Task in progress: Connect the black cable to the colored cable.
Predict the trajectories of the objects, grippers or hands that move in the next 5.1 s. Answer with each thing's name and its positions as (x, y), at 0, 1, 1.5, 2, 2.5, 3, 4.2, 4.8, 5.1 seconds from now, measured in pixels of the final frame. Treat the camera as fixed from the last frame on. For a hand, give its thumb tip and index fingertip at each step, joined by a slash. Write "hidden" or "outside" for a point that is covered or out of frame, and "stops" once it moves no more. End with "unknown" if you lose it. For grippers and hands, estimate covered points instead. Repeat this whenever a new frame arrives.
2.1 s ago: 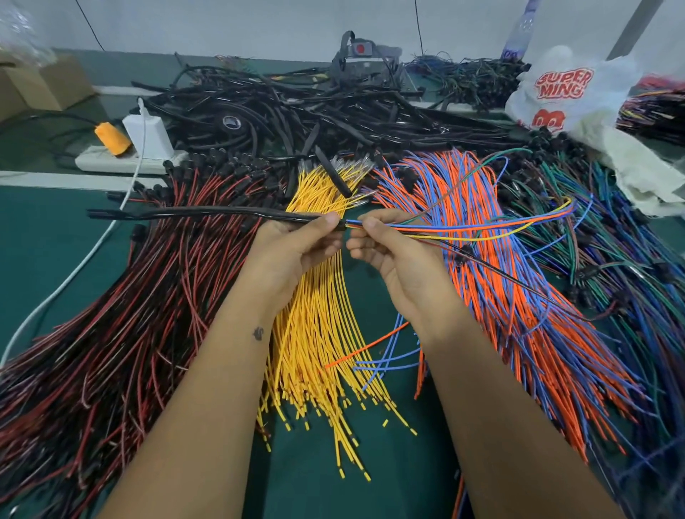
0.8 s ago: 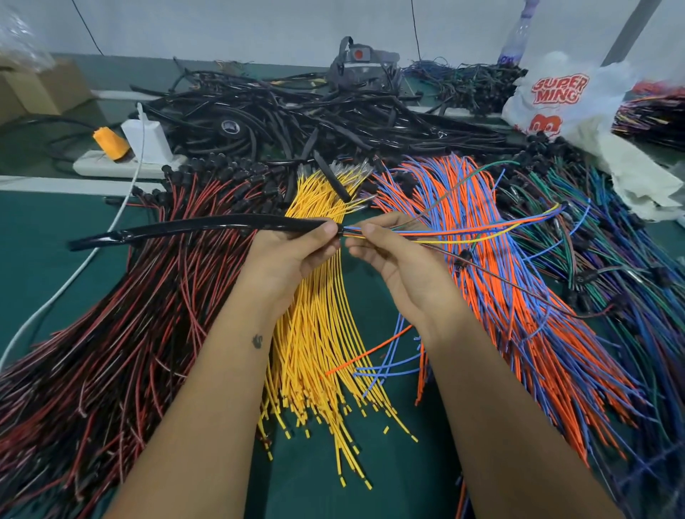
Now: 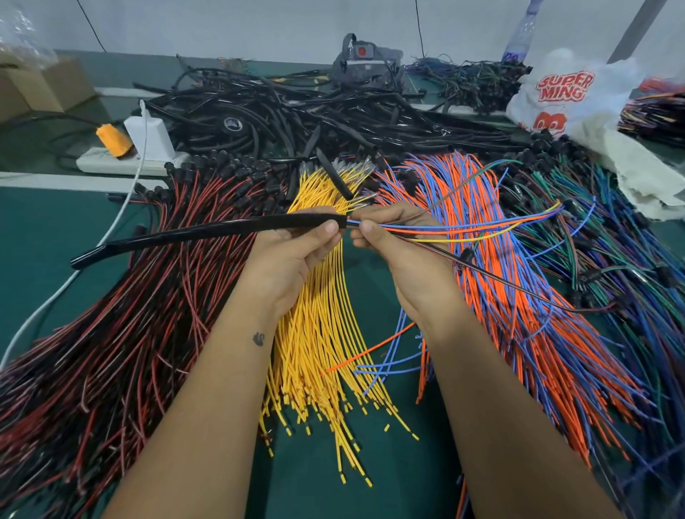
black cable sleeve: (212, 229) (224, 222) (200, 229) (195, 236) (198, 233) (179, 234) (210, 226) (204, 229) (214, 232)
multicolored wire bundle: (439, 230) (438, 228) (440, 208) (442, 187) (436, 190) (422, 198) (423, 213) (427, 211) (429, 215)
left hand: (334, 227)/(334, 212) (345, 227)/(346, 219) (330, 221)/(331, 216) (310, 209)/(311, 203) (313, 211)/(317, 205) (317, 214)/(315, 206) (345, 216)/(350, 213) (341, 223)/(340, 209) (351, 224)/(353, 214)
right hand: (361, 227)/(362, 224) (400, 203)/(358, 207) unknown

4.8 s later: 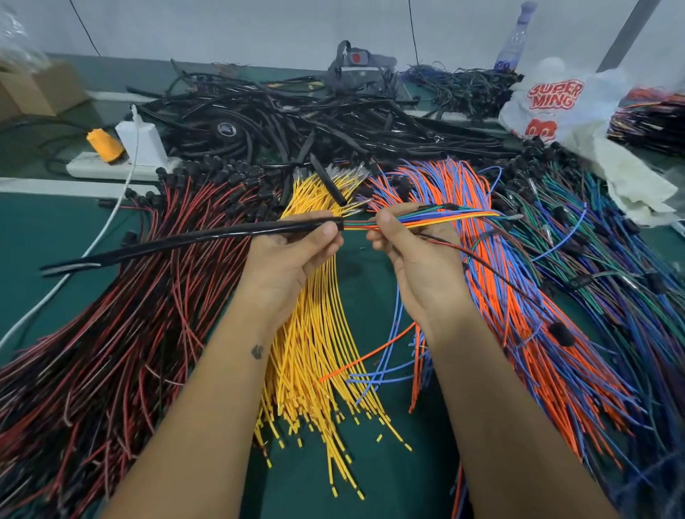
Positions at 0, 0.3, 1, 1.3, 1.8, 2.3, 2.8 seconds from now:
black cable sleeve: (195, 237) (205, 239) (213, 240) (219, 240) (218, 238) (216, 247) (219, 238)
multicolored wire bundle: (420, 218) (422, 222) (435, 218) (435, 221) (428, 220) (418, 227) (423, 227)
left hand: (334, 230)/(332, 216) (344, 231)/(346, 221) (343, 232)/(344, 226) (353, 236)/(357, 223) (351, 231)/(356, 225) (346, 230)/(347, 223) (347, 233)/(354, 230)
right hand: (377, 216)/(379, 217) (353, 222)/(358, 218) (392, 212)/(389, 213) (373, 218)/(381, 219) (360, 228)/(365, 231) (372, 223)/(376, 223) (362, 230)/(366, 227)

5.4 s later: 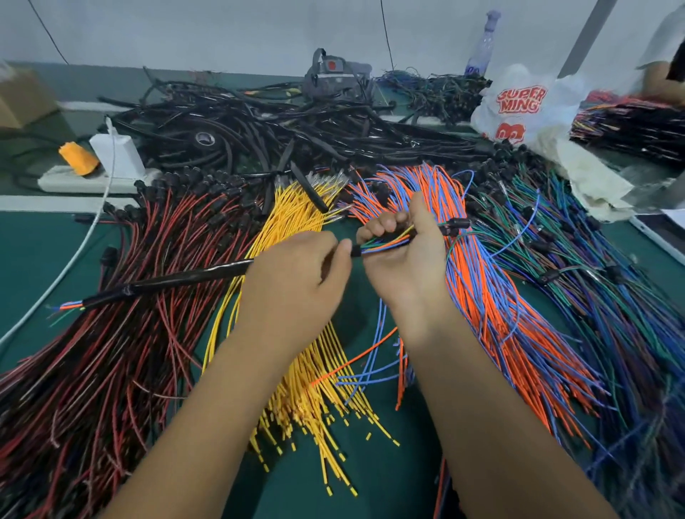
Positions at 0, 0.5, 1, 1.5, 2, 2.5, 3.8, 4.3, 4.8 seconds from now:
black cable sleeve: (214, 273) (197, 279) (187, 297) (183, 293) (187, 292) (189, 295) (183, 298) stops
multicolored wire bundle: hidden (376, 235) (359, 249) (355, 257) (354, 256) (363, 252) (351, 248) (343, 247) (346, 248)
left hand: (354, 251)/(334, 276) (323, 243)/(304, 254) (315, 256)/(299, 265) (319, 265)/(313, 271) (334, 260)/(327, 241) (331, 248)/(327, 262) (336, 266)/(343, 245) (333, 253)/(328, 242) (332, 257)/(324, 252)

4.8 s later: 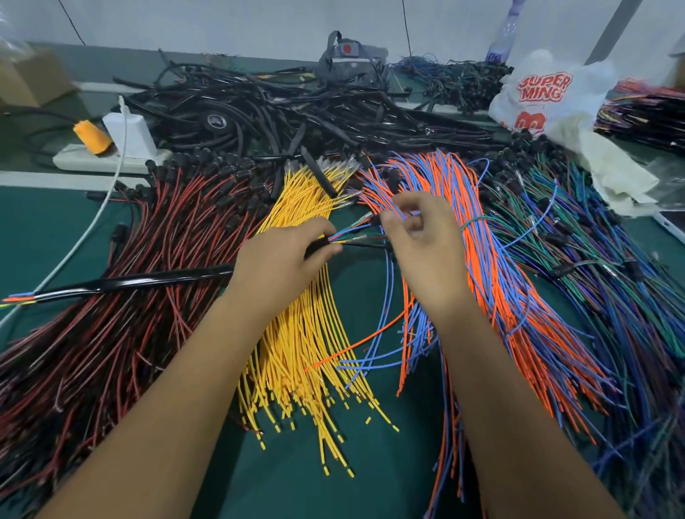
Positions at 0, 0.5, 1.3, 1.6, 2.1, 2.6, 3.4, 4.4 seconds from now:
black cable sleeve: (184, 276) (182, 277) (185, 274) (181, 279) (190, 289) (188, 296) (57, 17) outside
multicolored wire bundle: (353, 232) (348, 240) (353, 243) (348, 214) (362, 217) (359, 225) outside (24, 191)
left hand: (339, 241)/(331, 236) (342, 250)/(319, 255) (337, 243)/(331, 238) (331, 220)/(317, 236) (339, 232)/(319, 254) (328, 239)/(322, 251) (115, 56)/(115, 64) (129, 242)/(104, 262)
right hand: (384, 213)/(385, 203) (363, 233)/(350, 227) (375, 230)/(361, 213) (398, 222)/(380, 208) (379, 209)/(375, 218) (374, 219)/(373, 228) (118, 199)/(100, 189) (247, 235)/(228, 246)

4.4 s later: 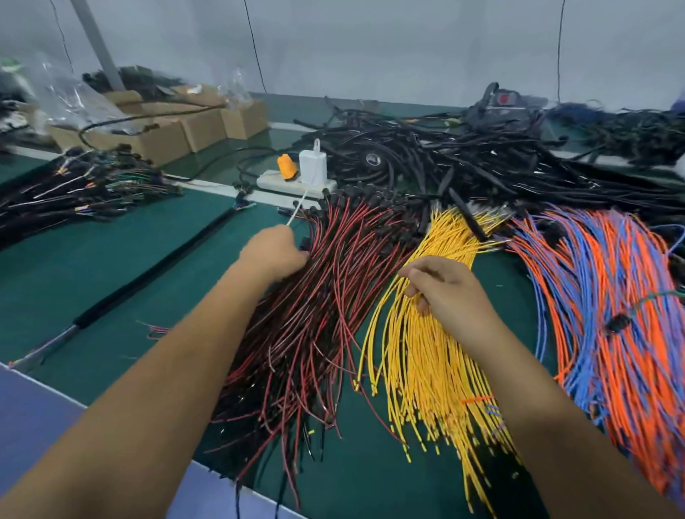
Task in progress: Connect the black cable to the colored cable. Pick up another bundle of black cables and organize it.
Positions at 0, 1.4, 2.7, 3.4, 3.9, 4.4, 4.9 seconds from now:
red and black wire with connector: (303, 255) (521, 310) (428, 258) (501, 271) (460, 256) (469, 254) (454, 250)
yellow wire: hidden hidden (472, 256) (502, 290) (471, 239) (476, 243) (454, 237)
orange and blue wire with connector: hidden hidden hidden hidden hidden (546, 251) (562, 268)
left hand: (306, 252)/(289, 265) (534, 309)/(527, 295) (437, 244)/(440, 265) (501, 272)/(530, 282) (466, 252)/(486, 260) (466, 260)/(488, 269) (460, 250)/(477, 261)
right hand: (411, 266)/(395, 272) (557, 243)/(546, 249) (478, 246)/(478, 251) (536, 249)/(534, 254) (605, 237)/(605, 227) (523, 274)/(536, 266) (547, 246)/(545, 265)

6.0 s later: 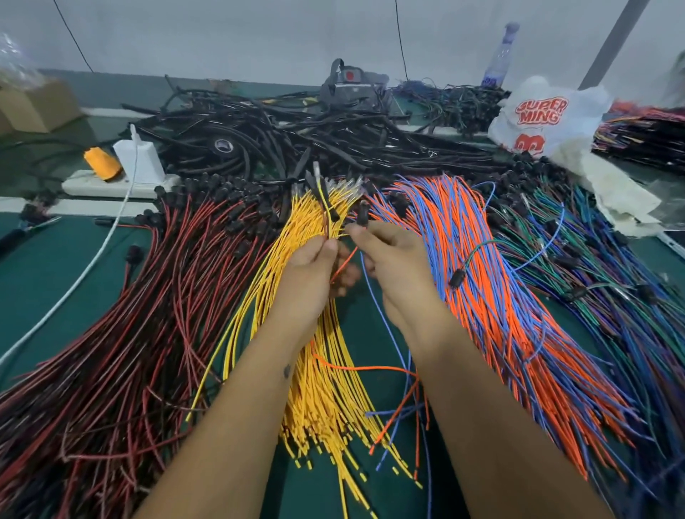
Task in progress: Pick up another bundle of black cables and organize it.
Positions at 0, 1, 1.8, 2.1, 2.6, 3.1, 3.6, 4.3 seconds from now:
red and black wire with connector: (325, 238) (371, 260) (360, 251) (342, 239) (268, 251) (336, 159) (430, 256) (431, 255)
yellow wire: (329, 227) (377, 257) (372, 250) (350, 234) (273, 256) (343, 154) (437, 234) (437, 236)
orange and blue wire with connector: (353, 257) (379, 264) (366, 260) (353, 239) (282, 264) (315, 261) (419, 339) (417, 345)
dark green wire with connector: hidden hidden hidden hidden hidden hidden (673, 291) outside
left hand: (333, 241)/(352, 256) (372, 268)/(390, 291) (362, 255)/(380, 273) (346, 240)/(359, 256) (260, 168)/(271, 181) (374, 94)/(375, 125) (430, 241)/(445, 260) (433, 242)/(451, 263)
right hand: (352, 226)/(360, 254) (376, 214)/(387, 179) (386, 212)/(388, 222) (356, 220)/(372, 208) (314, 291)/(302, 303) (321, 293)/(337, 272) (654, 271)/(643, 266) outside

